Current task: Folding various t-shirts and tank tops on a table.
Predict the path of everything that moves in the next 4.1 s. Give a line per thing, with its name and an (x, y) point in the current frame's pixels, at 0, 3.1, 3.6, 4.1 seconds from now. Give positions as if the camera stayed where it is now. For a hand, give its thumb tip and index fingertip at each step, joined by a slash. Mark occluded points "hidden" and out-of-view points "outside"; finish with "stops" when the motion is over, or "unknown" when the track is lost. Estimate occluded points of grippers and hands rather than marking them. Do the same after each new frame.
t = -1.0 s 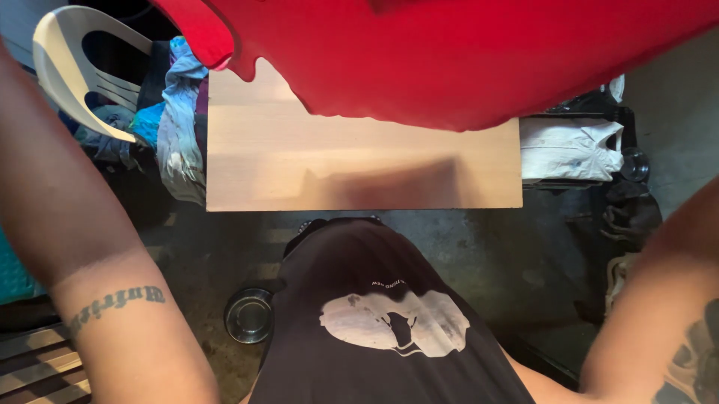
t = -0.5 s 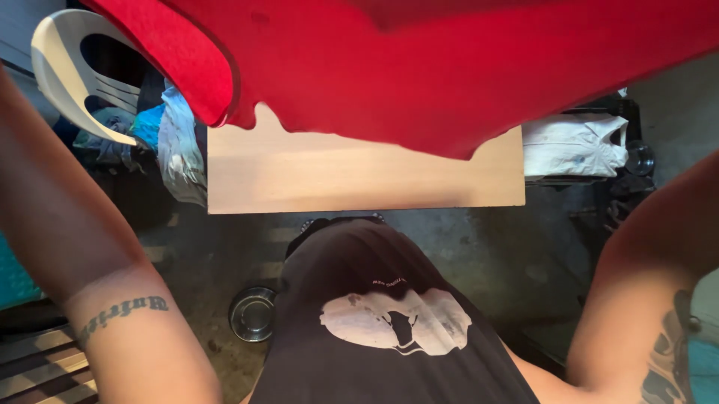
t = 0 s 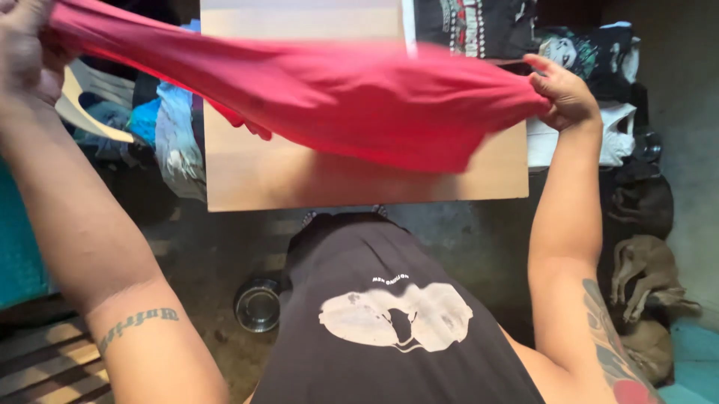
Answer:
red tank top: (331, 99) (562, 121) (509, 128) (435, 73)
left hand: (45, 8)/(61, 5) (428, 83)/(453, 78) (226, 97)/(226, 82) (142, 8)/outside

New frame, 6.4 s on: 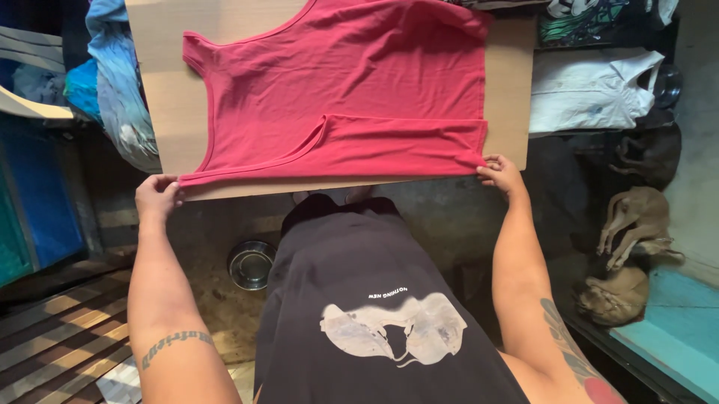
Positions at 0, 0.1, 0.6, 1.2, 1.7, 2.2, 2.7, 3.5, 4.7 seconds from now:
red tank top: (343, 95) (339, 98) (345, 98) (346, 101) (345, 100) (342, 101) (344, 106) (320, 107) (330, 106)
left hand: (175, 181)/(173, 176) (178, 175)/(175, 163) (318, 131)/(317, 124) (307, 123)/(306, 121) (319, 130)/(314, 124) (308, 140)/(297, 129) (240, 147)/(224, 138) (169, 76)/(177, 84) (188, 165)/(171, 166)
right hand: (481, 166)/(484, 158) (489, 149)/(495, 145) (472, 132)/(478, 122) (473, 135)/(481, 129) (487, 130)/(489, 124) (467, 133)/(480, 125) (454, 108)/(466, 92) (287, 100)/(278, 85) (452, 169)/(476, 173)

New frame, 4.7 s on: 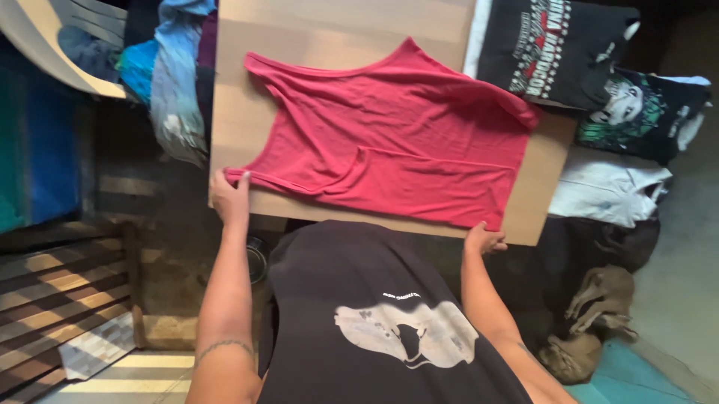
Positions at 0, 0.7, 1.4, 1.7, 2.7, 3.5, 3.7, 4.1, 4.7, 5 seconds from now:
red tank top: (388, 140) (403, 152) (420, 157) (424, 164) (395, 162) (395, 172) (396, 172) (389, 172) (397, 172) (438, 177)
left hand: (246, 171)/(229, 170) (315, 133)/(311, 118) (412, 54)/(408, 49) (424, 73)/(420, 67) (268, 73)/(262, 53) (263, 109)/(267, 105) (318, 152)/(322, 146) (365, 196)/(369, 192) (409, 197)/(413, 174) (449, 199)/(449, 174)
right hand: (484, 220)/(505, 229) (521, 173)/(537, 167) (572, 118)/(576, 118) (575, 135)/(582, 134) (374, 187)/(379, 172) (390, 207)/(389, 196) (441, 205)/(445, 196) (497, 204)/(521, 206) (501, 188)/(500, 182) (544, 187)/(543, 173)

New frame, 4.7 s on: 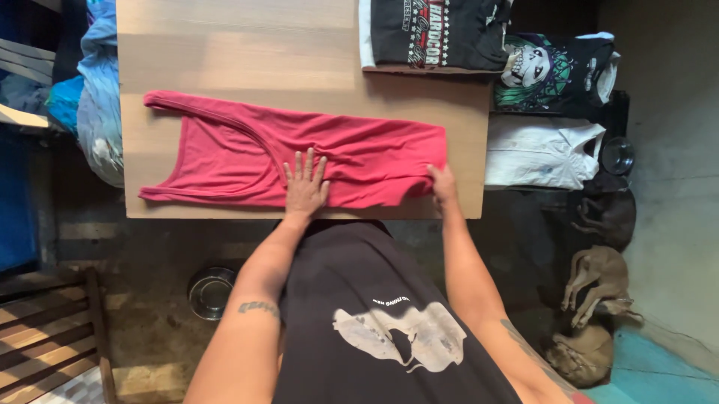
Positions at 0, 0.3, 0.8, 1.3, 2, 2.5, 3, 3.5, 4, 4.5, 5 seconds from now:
red tank top: (315, 157) (353, 155) (289, 152) (292, 156) (339, 149) (446, 110) (462, 37) (457, 38) (484, 27) stops
light blue printed tank top with brown trim: (101, 62) (101, 62) (101, 62) (101, 62) (101, 62) (101, 62) (101, 62) (101, 62) (101, 62) (101, 62) (74, 93)
left hand: (330, 182)/(326, 155) (373, 179)/(369, 153) (229, 141)/(241, 128) (219, 155)/(202, 132) (348, 140)/(356, 136) (462, 58)/(468, 40) outside (402, 52)/(391, 38) (325, 81)/(326, 73) (135, 179)/(133, 174) (136, 165)/(108, 157)
right hand: (431, 163)/(430, 158) (455, 149)/(455, 135) (250, 186)/(260, 152) (342, 178)/(366, 165) (389, 161)/(383, 155) (506, 98)/(472, 84) (554, 29)/(542, 21) (513, 69)/(550, 58) (345, 95)/(344, 85) (113, 193)/(110, 174) (88, 193)/(90, 182)

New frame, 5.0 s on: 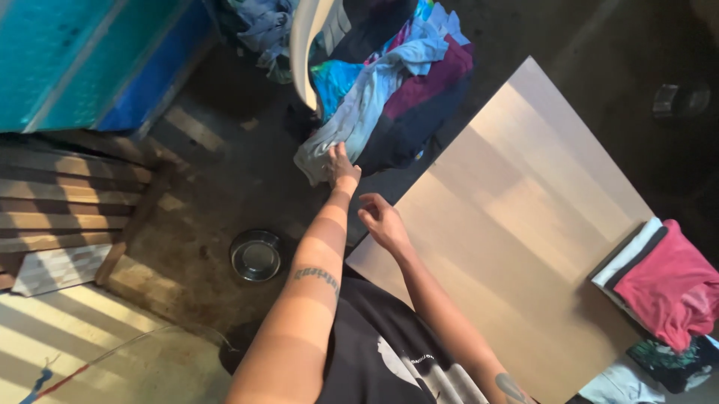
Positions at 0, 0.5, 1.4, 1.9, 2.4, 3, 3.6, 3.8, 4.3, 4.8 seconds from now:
light blue printed tank top with brown trim: (376, 84) (380, 84) (546, 323) (522, 311) (515, 288) (546, 380) outside (544, 388) outside (552, 371)
left hand: (356, 165)/(342, 142) (351, 150)/(344, 146) (524, 330)/(537, 310) (499, 262)/(501, 249) (476, 284)/(491, 275) outside outside (654, 383)/(660, 390) (670, 294)/(654, 291) (524, 274)/(555, 277)
right hand: (361, 212)/(362, 197) (367, 206)/(369, 194) (586, 364)/(610, 357) (578, 351)/(587, 339) (498, 336)/(506, 323) (514, 341)/(520, 322) outside outside outside outside

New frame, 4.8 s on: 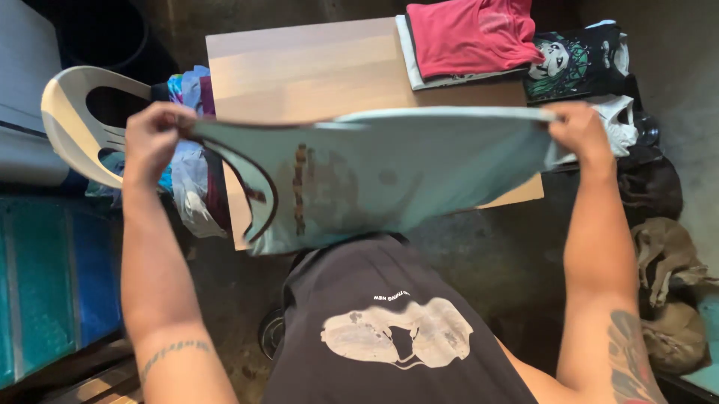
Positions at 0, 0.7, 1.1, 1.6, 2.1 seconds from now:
light blue printed tank top with brown trim: (371, 171) (361, 114) (355, 146) (361, 163) (363, 160)
left hand: (174, 134)/(190, 114) (196, 165)/(204, 148) (223, 209)/(228, 204) (222, 217)/(221, 217) (222, 209)/(223, 210)
right hand: (555, 127)/(542, 112) (521, 179)/(515, 167) (487, 209)/(477, 202) (469, 199)/(474, 193) (485, 193)/(489, 193)

